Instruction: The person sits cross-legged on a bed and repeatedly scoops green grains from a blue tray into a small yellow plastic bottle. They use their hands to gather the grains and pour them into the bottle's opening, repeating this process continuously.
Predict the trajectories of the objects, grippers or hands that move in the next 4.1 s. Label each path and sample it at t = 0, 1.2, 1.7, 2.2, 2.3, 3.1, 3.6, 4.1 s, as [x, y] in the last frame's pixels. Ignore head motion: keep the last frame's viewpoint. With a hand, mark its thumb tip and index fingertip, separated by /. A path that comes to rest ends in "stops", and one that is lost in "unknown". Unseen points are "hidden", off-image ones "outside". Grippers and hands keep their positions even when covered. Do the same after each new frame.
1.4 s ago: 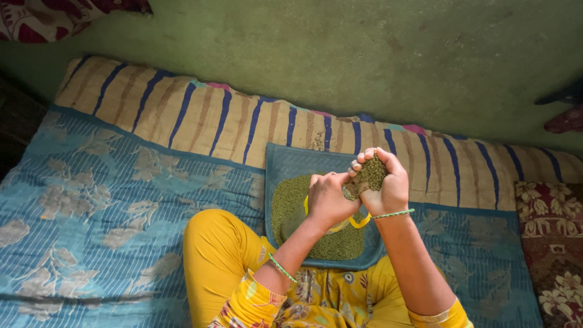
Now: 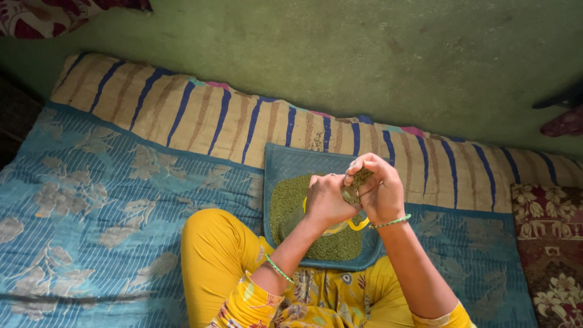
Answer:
handful of green grains: [359, 180] hidden hidden [365, 212] [381, 205] [376, 176] [373, 176] [371, 175]
left hand: [358, 200]/[351, 191] [366, 193]/[357, 187] stops
right hand: [370, 161]/[361, 167] [372, 195]/[366, 190] [334, 213]/[330, 204] [375, 197]/[372, 193] [389, 192]/[388, 187] [385, 155]/[379, 153] [380, 153]/[375, 156] [378, 151]/[373, 156]

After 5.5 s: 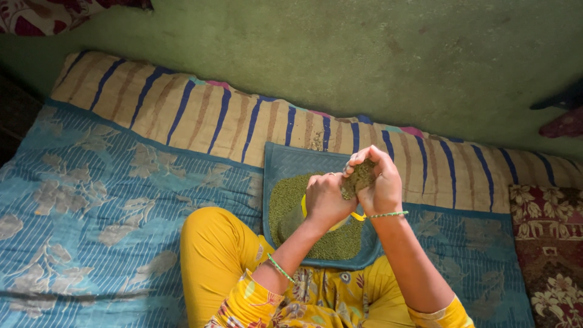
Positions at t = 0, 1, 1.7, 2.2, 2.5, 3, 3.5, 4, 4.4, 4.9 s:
handful of green grains: [361, 177] hidden hidden hidden [363, 217] [396, 178] [374, 174] [372, 174] stops
left hand: [357, 191]/[347, 188] [356, 191]/[350, 187] [362, 194]/[353, 178] [362, 191]/[355, 182] [362, 193]/[354, 188] [359, 184]/[348, 189] stops
right hand: [375, 148]/[364, 160] [369, 151]/[351, 165] [361, 202]/[354, 200] [342, 211]/[332, 200] [369, 202]/[365, 193] [406, 161]/[406, 156] [385, 154]/[379, 152] [382, 154]/[375, 153] [382, 152]/[375, 152] [382, 149]/[372, 153]

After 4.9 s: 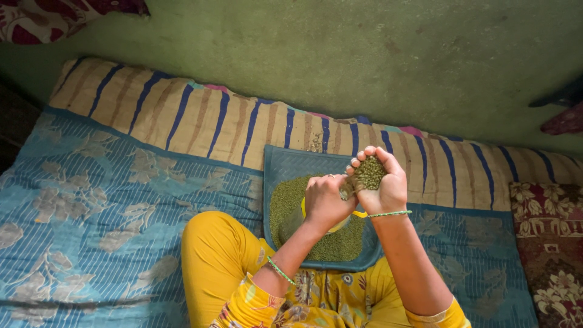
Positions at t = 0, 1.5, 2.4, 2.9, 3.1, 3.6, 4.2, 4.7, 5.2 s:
handful of green grains: [368, 173] [356, 176] hidden hidden hidden [357, 218] [398, 186] [377, 179] [367, 177]
right hand: [381, 149]/[372, 153] [373, 150]/[360, 157] [397, 176]/[381, 177] [336, 228]/[329, 225] [336, 220]/[329, 211] [370, 205]/[365, 198] [409, 171]/[408, 160] [388, 157]/[379, 156] [380, 152]/[370, 156]

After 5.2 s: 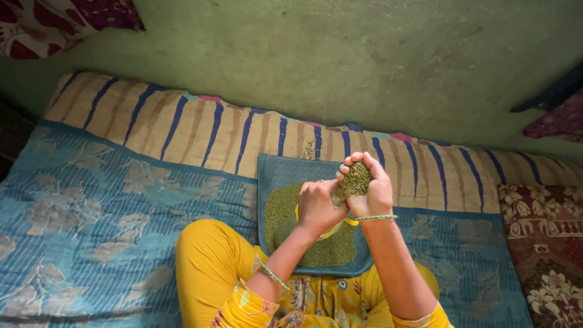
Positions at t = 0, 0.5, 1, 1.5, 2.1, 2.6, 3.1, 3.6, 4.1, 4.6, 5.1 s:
handful of green grains: [356, 179] [358, 177] [355, 179] [351, 178] hidden hidden hidden hidden [368, 216] [374, 180] [358, 178]
left hand: [349, 198]/[343, 189] [350, 196]/[344, 190] [349, 195]/[342, 192] [347, 195]/[340, 195] [348, 197]/[340, 195] [359, 208]/[340, 198] [348, 186]/[343, 184] [352, 191]/[343, 190] [353, 192]/[342, 191] [350, 194]/[342, 194] [350, 199]/[343, 190]
right hand: [367, 155]/[358, 159] [367, 154]/[356, 159] [367, 154]/[355, 161] [367, 156]/[351, 163] [361, 161]/[340, 172] [378, 176]/[358, 179] [354, 217]/[348, 217] [337, 216]/[328, 206] [376, 203]/[375, 197] [382, 160]/[378, 157] [368, 155]/[359, 157]

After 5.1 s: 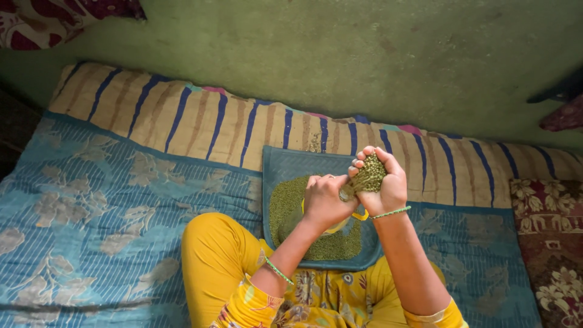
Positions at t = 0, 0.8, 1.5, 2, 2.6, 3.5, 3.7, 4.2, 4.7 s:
clear plastic bottle with yellow handle: [337, 208] [337, 208] [337, 208] [338, 209] [338, 209] [338, 207] [339, 205] [336, 202] [328, 197]
left hand: [360, 195]/[353, 186] [358, 194]/[353, 187] [359, 196]/[352, 184] [357, 194]/[349, 189] [353, 194]/[348, 191] [359, 205]/[350, 188] [363, 209]/[353, 188] [357, 192]/[350, 177] [348, 189]/[339, 179]
right hand: [379, 149]/[370, 152] [378, 151]/[366, 154] [375, 151]/[363, 155] [373, 151]/[361, 157] [371, 151]/[358, 158] [367, 159]/[352, 167] [371, 167]/[356, 172] [356, 200]/[352, 199] [345, 171]/[338, 167]

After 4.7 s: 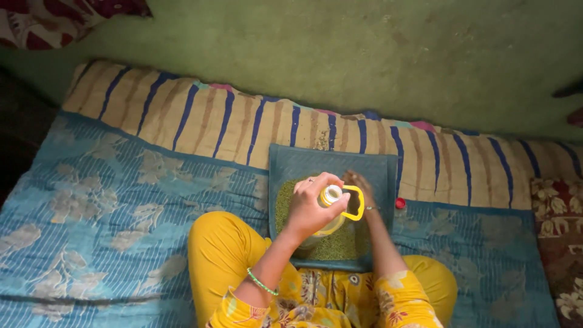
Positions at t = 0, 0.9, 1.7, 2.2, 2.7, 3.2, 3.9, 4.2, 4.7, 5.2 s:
clear plastic bottle with yellow handle: [328, 206] [316, 172] [313, 159] [321, 176] [335, 204] [336, 209] [341, 216] stops
handful of green grains: hidden hidden hidden hidden hidden [374, 224] [400, 191] [396, 187] [390, 191] [390, 190]
left hand: [348, 197]/[339, 187] [322, 154]/[316, 148] [315, 143]/[310, 137] [333, 161]/[327, 155] [349, 192]/[343, 187] [357, 202]/[352, 194] [373, 201]/[361, 207] [373, 215]/[365, 204] [372, 207]/[363, 199] [370, 206]/[363, 198]
right hand: [351, 173]/[345, 168] [289, 242]/[285, 222] [305, 200]/[302, 188] [355, 217]/[352, 211] [358, 216]/[349, 209] [384, 211]/[382, 208] [410, 167]/[408, 165] [406, 163]/[402, 163] [401, 167]/[395, 168] [407, 165]/[400, 169]

